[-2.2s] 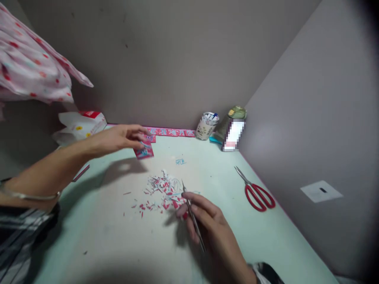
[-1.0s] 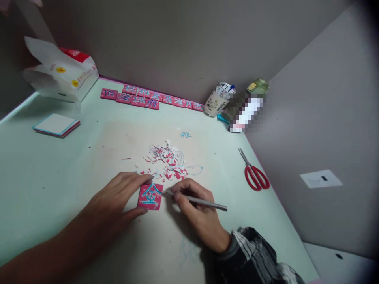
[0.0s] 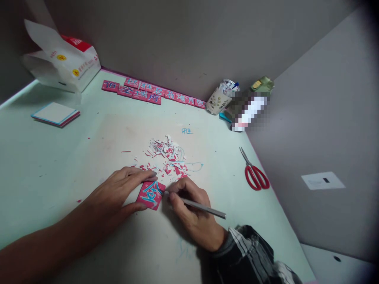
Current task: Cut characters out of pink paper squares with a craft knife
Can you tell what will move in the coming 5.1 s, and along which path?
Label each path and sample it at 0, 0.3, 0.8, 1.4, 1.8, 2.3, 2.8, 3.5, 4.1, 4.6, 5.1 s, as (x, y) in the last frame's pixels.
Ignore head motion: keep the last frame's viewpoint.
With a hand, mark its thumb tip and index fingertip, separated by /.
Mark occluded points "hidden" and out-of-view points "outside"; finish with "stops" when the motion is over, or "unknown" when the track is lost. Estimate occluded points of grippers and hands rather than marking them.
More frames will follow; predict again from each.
pink square with blue character: (151, 195) (151, 195) (151, 194) (151, 195) (151, 195) (151, 195) (151, 195) (152, 196) (158, 200) stops
silver craft knife: (193, 204) (193, 204) (190, 213) (192, 214) (193, 214) (195, 213) (196, 215) (195, 211) (194, 217) (192, 218) (197, 203)
left hand: (147, 201)/(152, 175) (148, 200)/(152, 174) (149, 201)/(153, 175) (148, 201)/(152, 174) (147, 200)/(151, 174) (147, 200)/(152, 174) (146, 201)/(152, 173) (159, 214)/(154, 181) (155, 203)/(154, 181) (157, 202)/(155, 179) (157, 192)/(159, 179)
right hand: (171, 195)/(173, 199) (171, 195)/(174, 200) (170, 198)/(171, 204) (172, 199)/(175, 208) (173, 200)/(176, 209) (174, 200)/(178, 209) (176, 201)/(180, 210) (176, 199)/(178, 205) (173, 200)/(177, 208) (171, 203)/(176, 211) (177, 191)/(177, 193)

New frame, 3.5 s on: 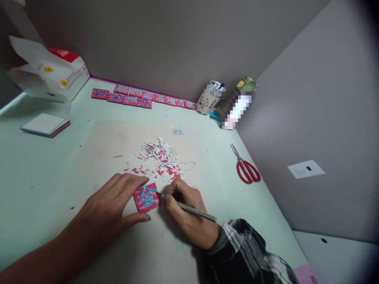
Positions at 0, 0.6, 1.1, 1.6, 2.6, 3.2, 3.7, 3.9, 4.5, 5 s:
pink square with blue character: (146, 197) (152, 201) (153, 200) (153, 201) (149, 194) (154, 213) (152, 228) (152, 216) (133, 202) (136, 209)
silver craft knife: (187, 207) (186, 212) (184, 214) (188, 200) (171, 193) (174, 201) (173, 207) (173, 198) (168, 192) (161, 205)
left hand: (152, 214)/(147, 182) (149, 204)/(148, 183) (151, 203)/(149, 181) (150, 193)/(152, 180) (146, 199)/(146, 172) (150, 200)/(153, 193) (145, 208)/(162, 182) (145, 199)/(155, 177) (140, 183)/(145, 168) (139, 188)/(147, 174)
right hand: (168, 197)/(170, 203) (165, 199)/(170, 205) (164, 201)/(168, 209) (168, 189)/(169, 192) (177, 183)/(174, 180) (161, 207)/(171, 197) (160, 214)/(161, 201) (167, 199)/(163, 193) (180, 201)/(169, 199) (166, 209)/(157, 205)

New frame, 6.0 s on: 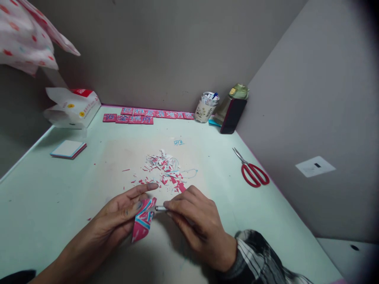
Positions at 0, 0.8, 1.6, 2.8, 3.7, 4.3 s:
pink square with blue character: (143, 219) (143, 218) (143, 218) (155, 220) (160, 217) (154, 218)
silver craft knife: (164, 208) (166, 205) (166, 204) (179, 203) (177, 203) (180, 202)
left hand: (143, 199)/(153, 185) (141, 199)/(152, 186) (142, 198)/(151, 186) (152, 206)/(154, 190) (157, 217)/(153, 199) (147, 206)/(151, 188)
right hand: (171, 211)/(162, 211) (173, 208)/(163, 208) (173, 207)/(165, 206) (160, 214)/(166, 221) (161, 224)/(174, 223) (159, 215)/(162, 220)

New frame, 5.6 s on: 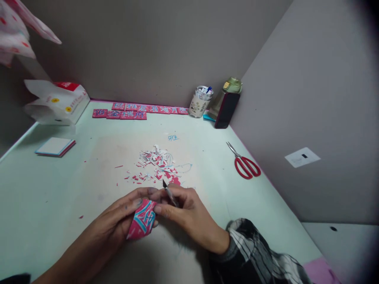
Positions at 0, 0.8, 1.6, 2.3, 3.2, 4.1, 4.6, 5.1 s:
pink square with blue character: (143, 219) (149, 202) (136, 204) (136, 206) (138, 207) (145, 218) (138, 212) (142, 217)
silver craft knife: (172, 198) (178, 197) (173, 192) (158, 201) (159, 198) (169, 190) (160, 202) (162, 199)
left hand: (149, 200)/(156, 192) (143, 197)/(143, 189) (133, 190)/(139, 189) (137, 190)/(137, 190) (141, 192)/(140, 189) (146, 201)/(147, 210) (140, 197)/(143, 199) unknown
right hand: (151, 209)/(153, 205) (157, 200)/(164, 202) (172, 187)/(158, 195) (162, 204)/(153, 200) (165, 202)/(157, 195) (169, 192)/(162, 189) (162, 205)/(157, 204) (167, 199)/(161, 198)

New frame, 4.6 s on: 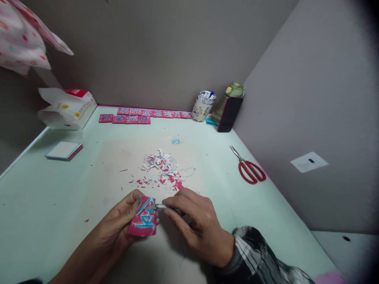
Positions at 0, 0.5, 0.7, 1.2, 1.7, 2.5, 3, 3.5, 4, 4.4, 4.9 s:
pink square with blue character: (143, 217) (147, 222) (149, 224) (151, 213) (153, 209) (153, 197) (154, 198) (155, 202) (159, 209) stops
silver craft knife: (165, 207) (166, 204) (176, 190) (172, 198) (172, 197) (179, 198) (186, 195) (180, 200) (192, 196) (191, 210) (193, 209)
right hand: (166, 210)/(161, 209) (171, 204)/(165, 203) (177, 193)/(172, 194) (160, 207)/(160, 203) (161, 205)/(164, 205) (174, 187)/(167, 189) (172, 189)/(175, 183) (164, 199)/(169, 189) (176, 192)/(168, 195) (171, 208)/(175, 212) (167, 208)/(173, 212)

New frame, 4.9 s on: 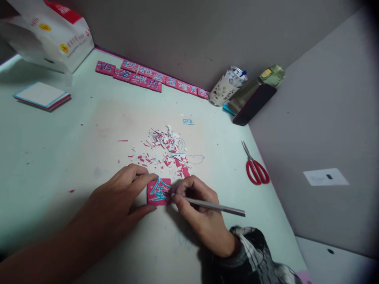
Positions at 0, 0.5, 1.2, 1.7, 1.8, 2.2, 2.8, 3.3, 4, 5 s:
silver craft knife: (204, 204) (208, 201) (205, 203) (205, 210) (205, 212) (205, 212) (203, 213) (203, 212) (204, 214) (202, 217)
right hand: (173, 196)/(179, 201) (177, 191)/(183, 199) (174, 195)/(181, 202) (174, 197)/(178, 204) (173, 197)/(178, 205) (173, 197)/(178, 206) (172, 195)/(177, 206) (170, 195)/(177, 205) (171, 197)/(177, 208) (170, 198)/(179, 208)

